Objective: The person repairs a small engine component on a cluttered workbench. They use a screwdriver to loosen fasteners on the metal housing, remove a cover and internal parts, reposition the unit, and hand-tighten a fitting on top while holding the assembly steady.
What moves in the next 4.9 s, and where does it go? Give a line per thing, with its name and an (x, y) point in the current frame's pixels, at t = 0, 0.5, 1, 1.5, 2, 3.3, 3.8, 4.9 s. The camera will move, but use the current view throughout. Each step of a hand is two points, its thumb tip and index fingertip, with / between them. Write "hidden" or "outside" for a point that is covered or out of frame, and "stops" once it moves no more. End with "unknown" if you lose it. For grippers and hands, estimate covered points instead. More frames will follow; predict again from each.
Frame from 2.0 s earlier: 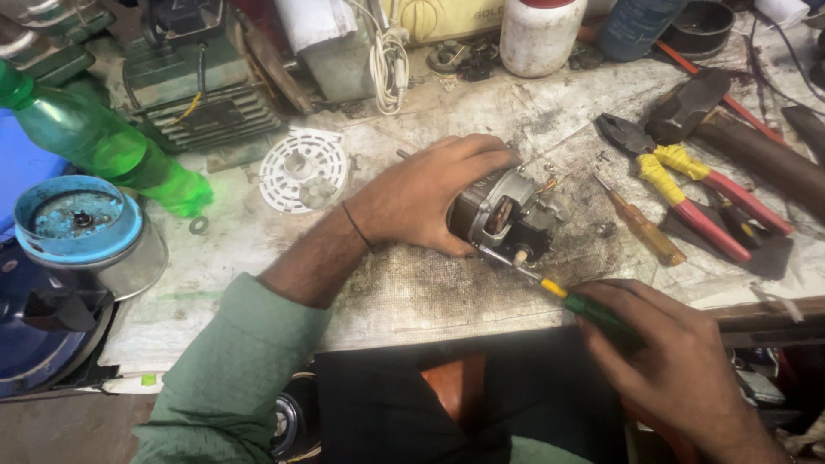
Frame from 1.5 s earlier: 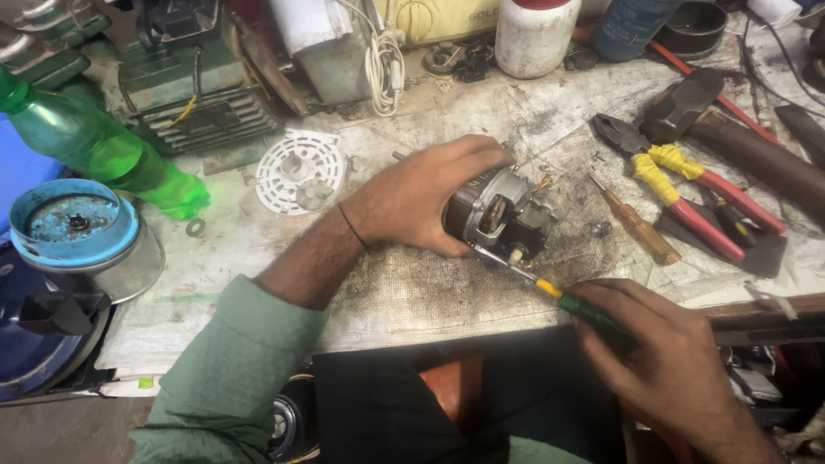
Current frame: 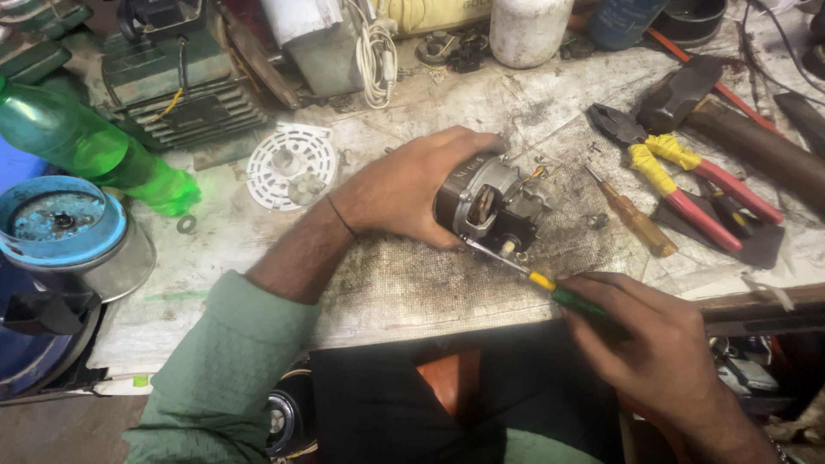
green-handled screwdriver: (557, 293) (552, 290) (546, 288) (544, 283) (537, 272) (626, 174) stops
left hand: (467, 253)/(502, 145) (474, 258)/(505, 152) (477, 252)/(504, 147) (478, 268)/(511, 146) (478, 260)/(504, 142) (489, 268)/(490, 147) (453, 145)/(438, 169) (464, 241)/(485, 164)
right hand: (571, 319)/(569, 279) (564, 320)/(563, 285) (559, 325)/(555, 289) (571, 317)/(554, 281) (571, 318)/(537, 268) (599, 207)/(610, 189) (579, 223)/(584, 208) (555, 239)/(571, 226)

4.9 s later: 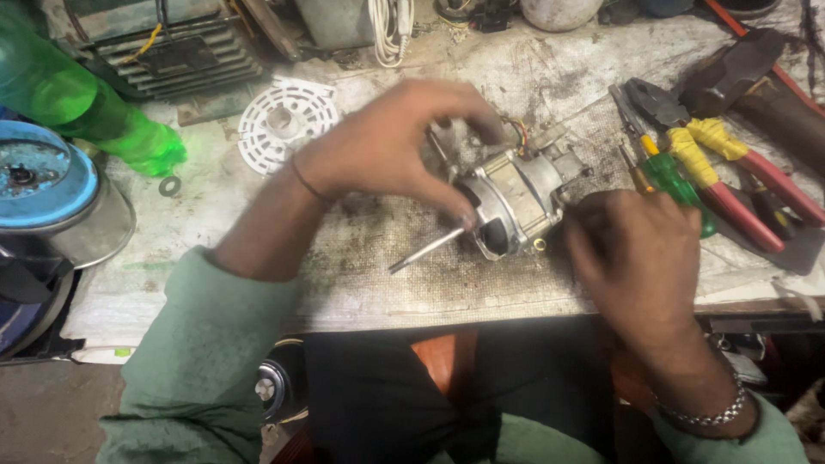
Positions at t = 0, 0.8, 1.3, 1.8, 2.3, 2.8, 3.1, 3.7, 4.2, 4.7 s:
small metal fan motor: (514, 197) (486, 194) (486, 193) (484, 184) (481, 180) (496, 173) (490, 175) (476, 174) (473, 170) (468, 174)
left hand: (475, 222)/(505, 138) (476, 233)/(426, 178) (471, 260)/(502, 152) (474, 230)/(509, 164) (464, 231)/(500, 141) (476, 228)/(509, 148) (465, 221)/(506, 128) (476, 97)/(478, 70) (491, 76)/(480, 36) (548, 140)/(537, 17)
right hand: (568, 223)/(586, 211) (519, 304)/(548, 294) (575, 229)/(588, 242) (562, 242)/(580, 227) (586, 228)/(607, 257) (601, 231)/(612, 239) (575, 231)/(601, 224) (566, 226)/(582, 228) (561, 229)/(594, 210) (567, 229)/(590, 245)

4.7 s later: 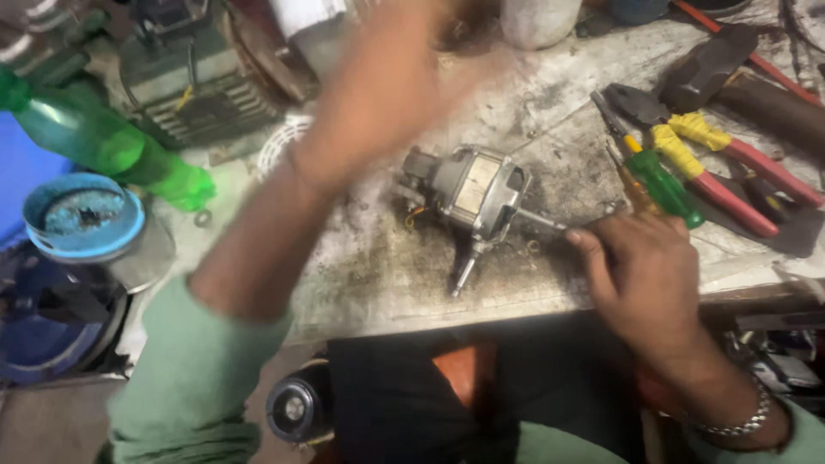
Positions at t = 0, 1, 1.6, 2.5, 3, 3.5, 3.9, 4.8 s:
small metal fan motor: (472, 188) (483, 205) (486, 204) (478, 212) (477, 209) stops
left hand: (529, 149)/(509, 41) (503, 256)/(486, 147) (509, 257)/(487, 145) (490, 262)/(487, 154) (492, 261)/(482, 151) (490, 261)/(483, 149) stops
right hand: (574, 233)/(599, 248) (577, 259)/(599, 244) (584, 256)/(617, 261) (566, 261)/(582, 258) (562, 261)/(589, 260) (566, 259)/(591, 260) (562, 259)/(584, 251) (562, 261)/(591, 249)

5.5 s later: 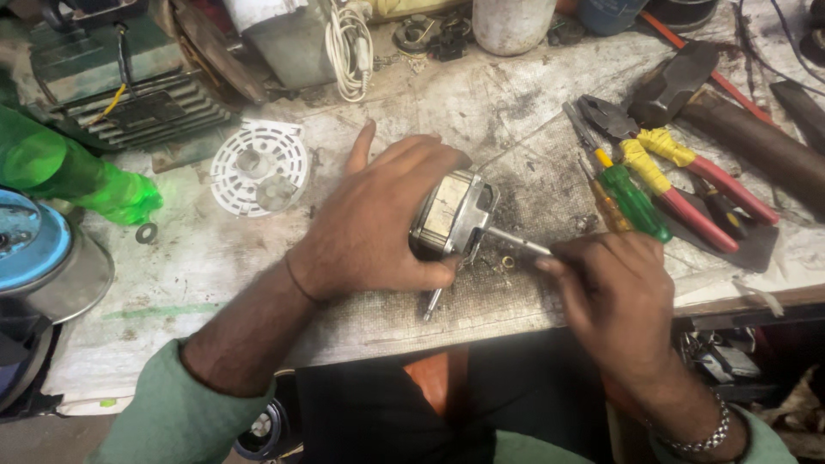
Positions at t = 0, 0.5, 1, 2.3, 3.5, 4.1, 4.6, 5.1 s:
small metal fan motor: (446, 211) (447, 216) (451, 216) (455, 200) (469, 202) (516, 171) (523, 193) (528, 163)
left hand: (446, 261)/(460, 160) (445, 272)/(468, 162) (467, 269)/(467, 164) (466, 216)/(439, 160) (396, 235)/(403, 176) (440, 215)/(450, 124) (429, 233)/(440, 163) (453, 204)/(456, 97)
right hand: (542, 262)/(562, 256) (529, 273)/(549, 257) (529, 285)/(551, 283) (565, 240)/(582, 207) (582, 223)/(572, 197) (634, 201)/(631, 192) (650, 193)/(649, 189) (624, 182)/(624, 168)

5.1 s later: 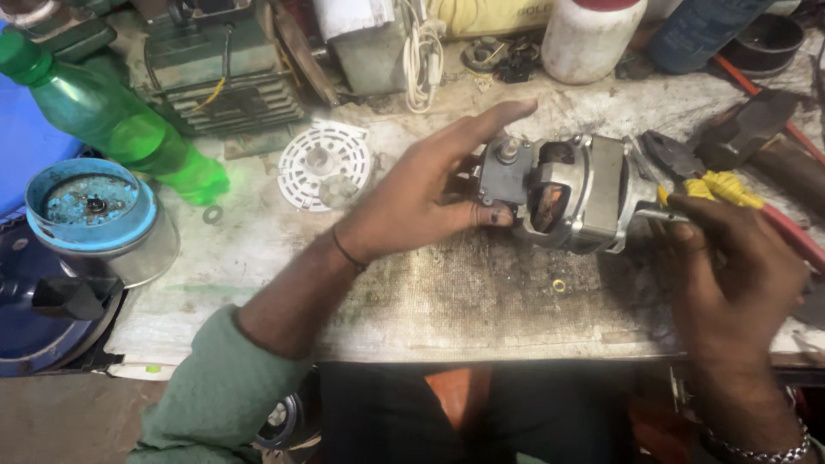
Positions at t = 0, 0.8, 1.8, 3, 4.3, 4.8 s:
small metal fan motor: (583, 191) (570, 190) (573, 192) (573, 189) (566, 180) (581, 198)
left hand: (505, 222)/(522, 119) (511, 221)/(504, 146) (498, 220)/(487, 92) (500, 212)/(490, 92) (496, 200)/(485, 88) (503, 224)/(496, 96)
right hand: (679, 221)/(680, 206) (690, 214)/(689, 201) (720, 231)/(713, 221) (726, 230)/(717, 223) (707, 234)/(712, 215) (748, 214)/(715, 256)

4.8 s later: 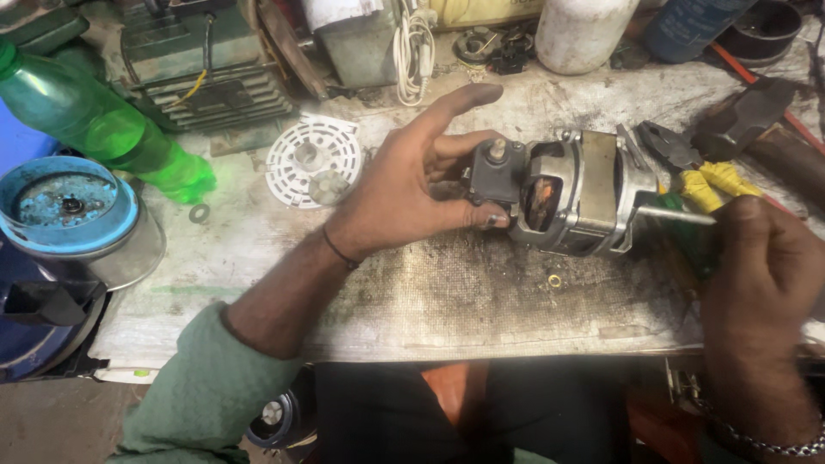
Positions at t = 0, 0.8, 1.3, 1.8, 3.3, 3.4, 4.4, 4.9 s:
small metal fan motor: (576, 191) (564, 179) (570, 183) (568, 181) (574, 183) (572, 184) stops
left hand: (497, 219)/(490, 87) (491, 205)/(480, 85) (493, 212)/(486, 89) (492, 214)/(490, 94) (494, 210)/(510, 134) (494, 210)/(510, 134) (490, 211)/(510, 134) (490, 204)/(499, 131)
right hand: (745, 205)/(711, 248) (711, 225)/(702, 213) (704, 226)/(711, 216) (709, 218)/(715, 211) (727, 203)/(714, 214) (720, 208)/(715, 213) (718, 209)/(708, 216) (705, 218)/(727, 200)

